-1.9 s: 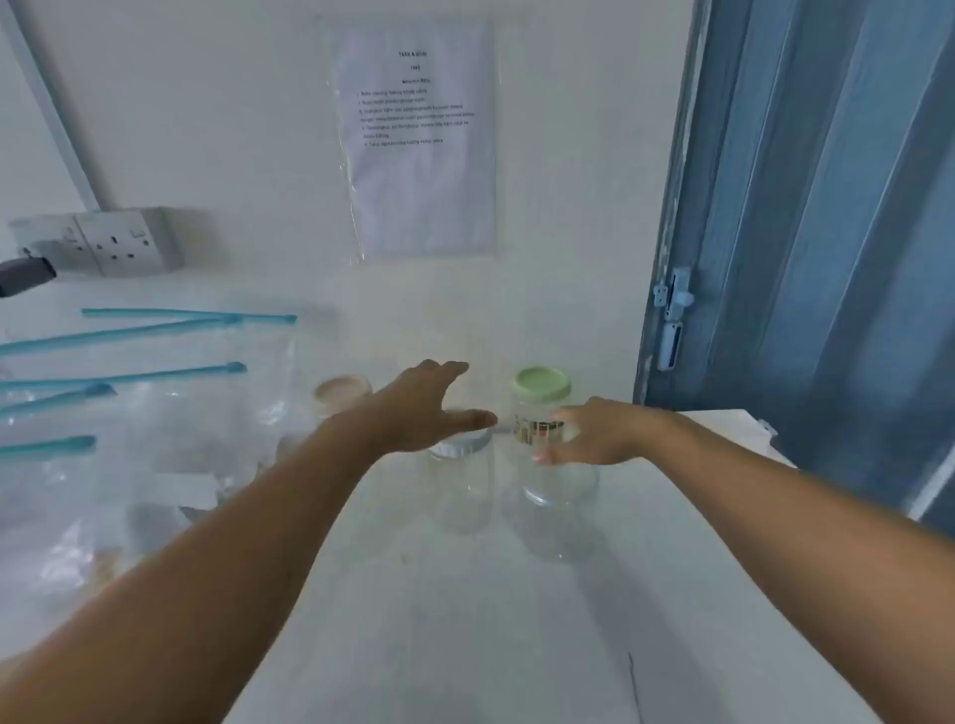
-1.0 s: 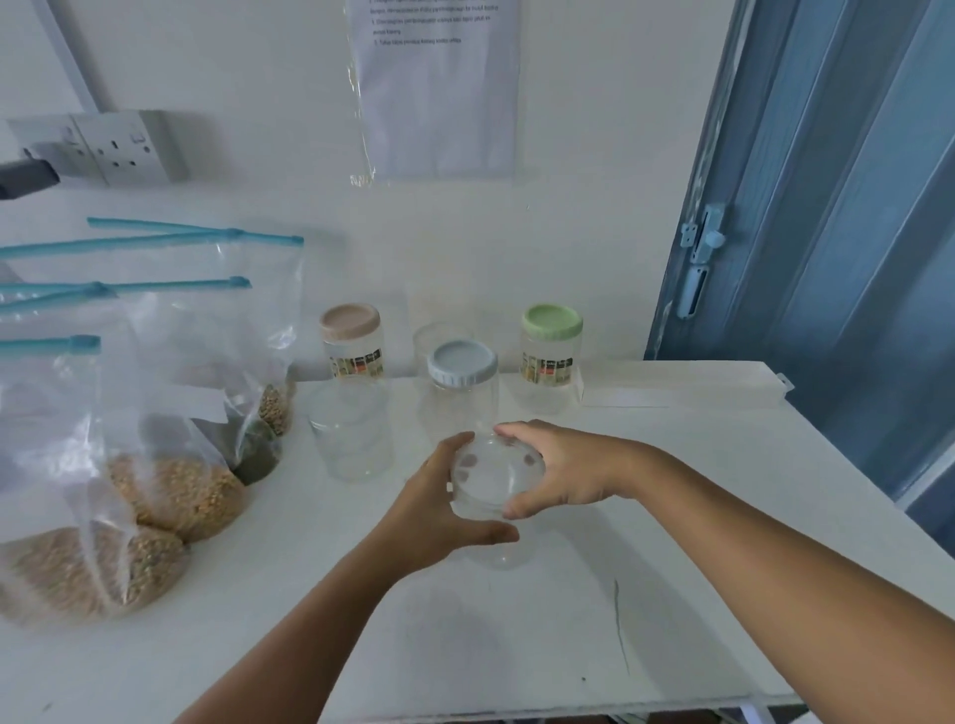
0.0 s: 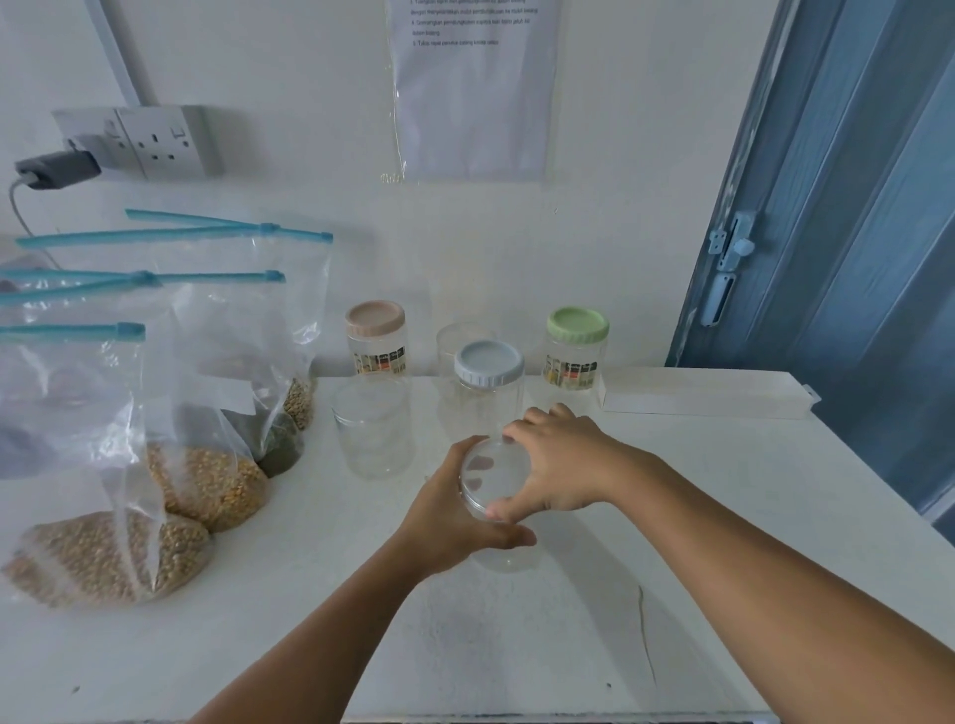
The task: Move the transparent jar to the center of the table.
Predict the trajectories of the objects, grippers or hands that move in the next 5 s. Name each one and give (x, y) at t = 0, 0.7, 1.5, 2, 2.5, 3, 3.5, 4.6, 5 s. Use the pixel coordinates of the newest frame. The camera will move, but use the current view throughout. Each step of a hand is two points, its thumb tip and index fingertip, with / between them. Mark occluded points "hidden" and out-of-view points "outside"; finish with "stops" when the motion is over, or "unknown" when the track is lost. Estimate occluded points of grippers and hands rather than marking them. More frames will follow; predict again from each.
transparent plastic jar: (500, 517) (494, 512) (486, 507) (486, 504) (484, 505) (483, 498) (477, 493) (407, 512) (407, 512)
clear round jar lid: (498, 476) (491, 470) (483, 466) (482, 461) (479, 461) (524, 443) (567, 503) (538, 512) (538, 512)
left hand: (535, 538)/(497, 440) (526, 531)/(488, 438) (520, 528)/(471, 426) (516, 523)/(469, 423) (515, 525)/(471, 426) (509, 521)/(467, 429) (508, 521)/(467, 431) (338, 594)/(308, 450) (36, 391)/(58, 336)
right hand: (485, 511)/(503, 437) (462, 503)/(500, 436) (478, 506)/(478, 424) (461, 502)/(486, 422) (469, 504)/(472, 420) (522, 496)/(514, 399) (556, 542)/(594, 448) (361, 533)/(417, 435) (173, 408)/(190, 376)

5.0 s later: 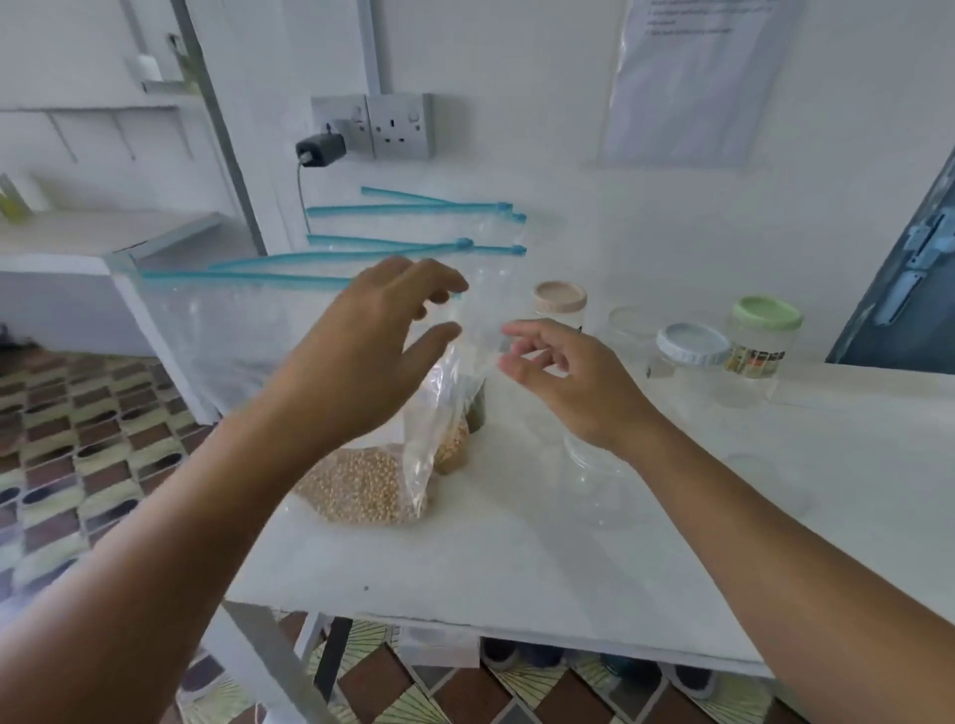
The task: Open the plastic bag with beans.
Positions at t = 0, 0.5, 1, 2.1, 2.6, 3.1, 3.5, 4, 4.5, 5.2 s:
zip bag of beige beans: (351, 415) (348, 408) (375, 404) (375, 421) (423, 423) (571, 435) (554, 440) (551, 443) (528, 430) (547, 446)
left hand: (457, 329)/(465, 286) (445, 296)/(446, 293) (426, 298)/(430, 287) (377, 291)/(382, 351) (450, 310)/(449, 313) (562, 241)/(572, 246) (561, 281)/(564, 297) (530, 282)/(525, 307) (482, 272)/(473, 299) (536, 338)/(548, 358)
right hand: (505, 356)/(501, 331) (451, 309)/(448, 308) (463, 308)/(456, 309) (419, 356)/(430, 368) (468, 349)/(487, 368) (577, 295)/(602, 309) (587, 269)/(586, 312) (593, 313)/(555, 313) (641, 287)/(602, 287) (557, 309)/(565, 320)

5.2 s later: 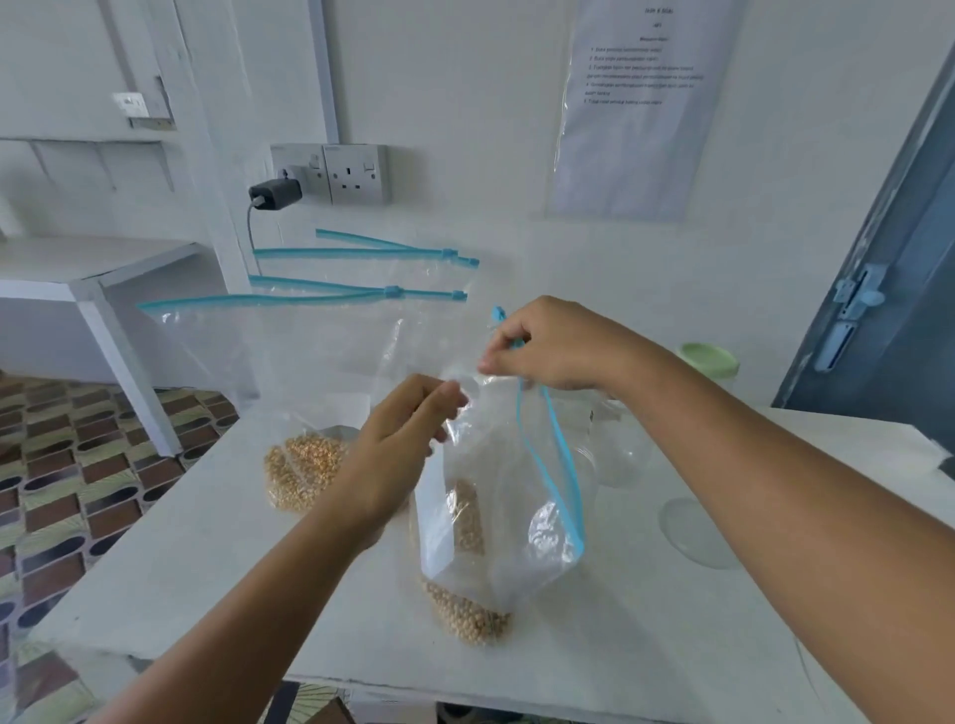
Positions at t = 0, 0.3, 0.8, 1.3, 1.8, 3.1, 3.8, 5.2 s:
zip bag of beige beans: (485, 490) (500, 491) (514, 484) (507, 470) (495, 477) (469, 468) stops
left hand: (451, 387)/(465, 406) (414, 496)/(423, 488) (431, 510)/(439, 498) (366, 479)/(378, 454) (350, 461)/(365, 449) (306, 439)/(314, 424) (309, 440)/(299, 423) (301, 435)/(306, 435)
right hand: (477, 357)/(487, 368) (522, 358)/(480, 366) (527, 348)/(480, 356) (581, 350)/(545, 346) (585, 386)/(548, 381) (570, 380)/(535, 374) (575, 383)/(539, 377) (581, 386)/(542, 378)

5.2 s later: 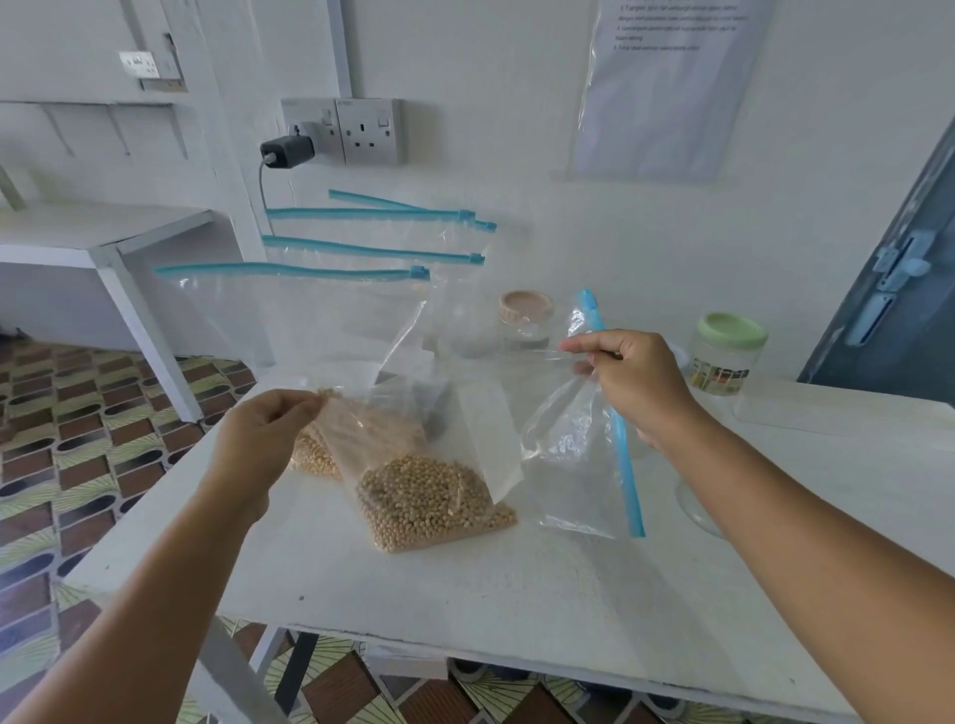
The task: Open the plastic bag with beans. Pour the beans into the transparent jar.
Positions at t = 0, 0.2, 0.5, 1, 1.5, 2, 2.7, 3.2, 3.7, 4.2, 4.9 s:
zip bag of beige beans: (485, 440) (484, 439) (485, 443) (484, 442) (481, 441) (479, 440) (478, 447) (458, 441) (440, 429) (408, 363) (444, 320)
left hand: (317, 397)/(322, 398) (321, 405)/(327, 408) (349, 423)/(358, 422) (323, 402)/(324, 413) (317, 400)/(320, 393) (336, 445)/(326, 434) (391, 475)/(397, 463) (359, 457)/(360, 442) (350, 449)/(352, 431) (299, 356)/(290, 345) (361, 295)/(336, 281)
right hand: (601, 354)/(562, 344) (602, 357)/(563, 349) (594, 356)/(556, 348) (594, 356)/(557, 345) (582, 353)/(553, 341) (591, 354)/(555, 348) (569, 395)/(543, 381) (564, 376)/(530, 374) (539, 372)/(513, 361) (551, 279)/(529, 267) (562, 277)/(562, 241)

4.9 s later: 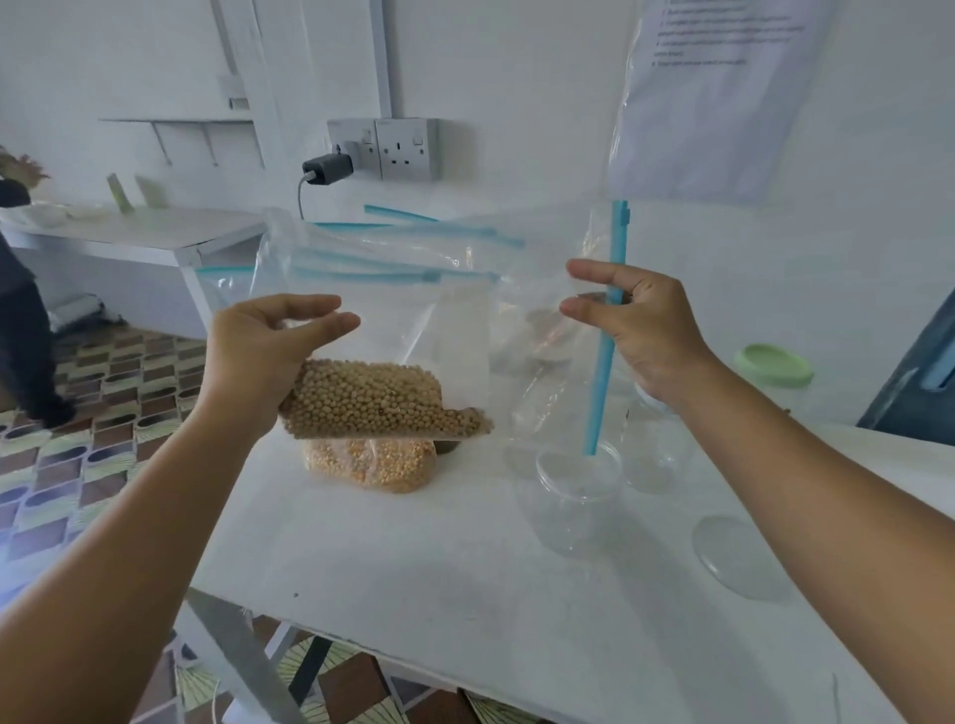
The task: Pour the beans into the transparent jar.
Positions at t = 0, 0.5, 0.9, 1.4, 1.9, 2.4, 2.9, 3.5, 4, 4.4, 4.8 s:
zip bag of beige beans: (440, 340) (454, 320) (458, 314) (459, 320) (458, 304) stops
left hand: (359, 312)/(339, 297) (368, 272)/(350, 260) (379, 257)/(362, 244) (380, 259)/(366, 243) (382, 222)/(367, 211) (389, 224)/(376, 216) (389, 221)/(377, 214) (393, 228)/(380, 218) (394, 221)/(383, 214) stops
right hand: (565, 303)/(570, 266) (578, 303)/(586, 271) (582, 309)/(591, 276) (583, 314)/(591, 284) (584, 305)/(595, 277) (588, 313)/(599, 285) (589, 314)/(598, 287) stops

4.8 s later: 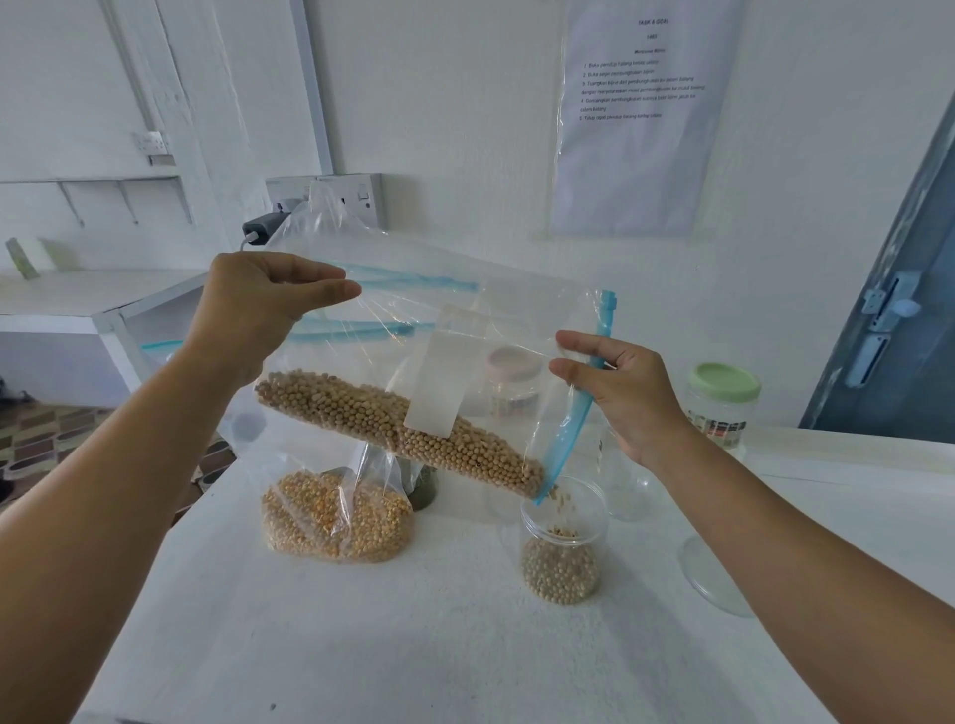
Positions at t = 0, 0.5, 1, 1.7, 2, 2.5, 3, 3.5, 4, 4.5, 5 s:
left hand: (355, 282)/(343, 273) (358, 281)/(345, 271) (361, 274)/(349, 268) (365, 263)/(351, 259) (366, 267)/(355, 262) (369, 267)/(358, 262) (368, 259)/(357, 252) (370, 261)/(359, 254) (369, 257)/(361, 254) (375, 257)/(363, 251) (384, 258)/(372, 250)

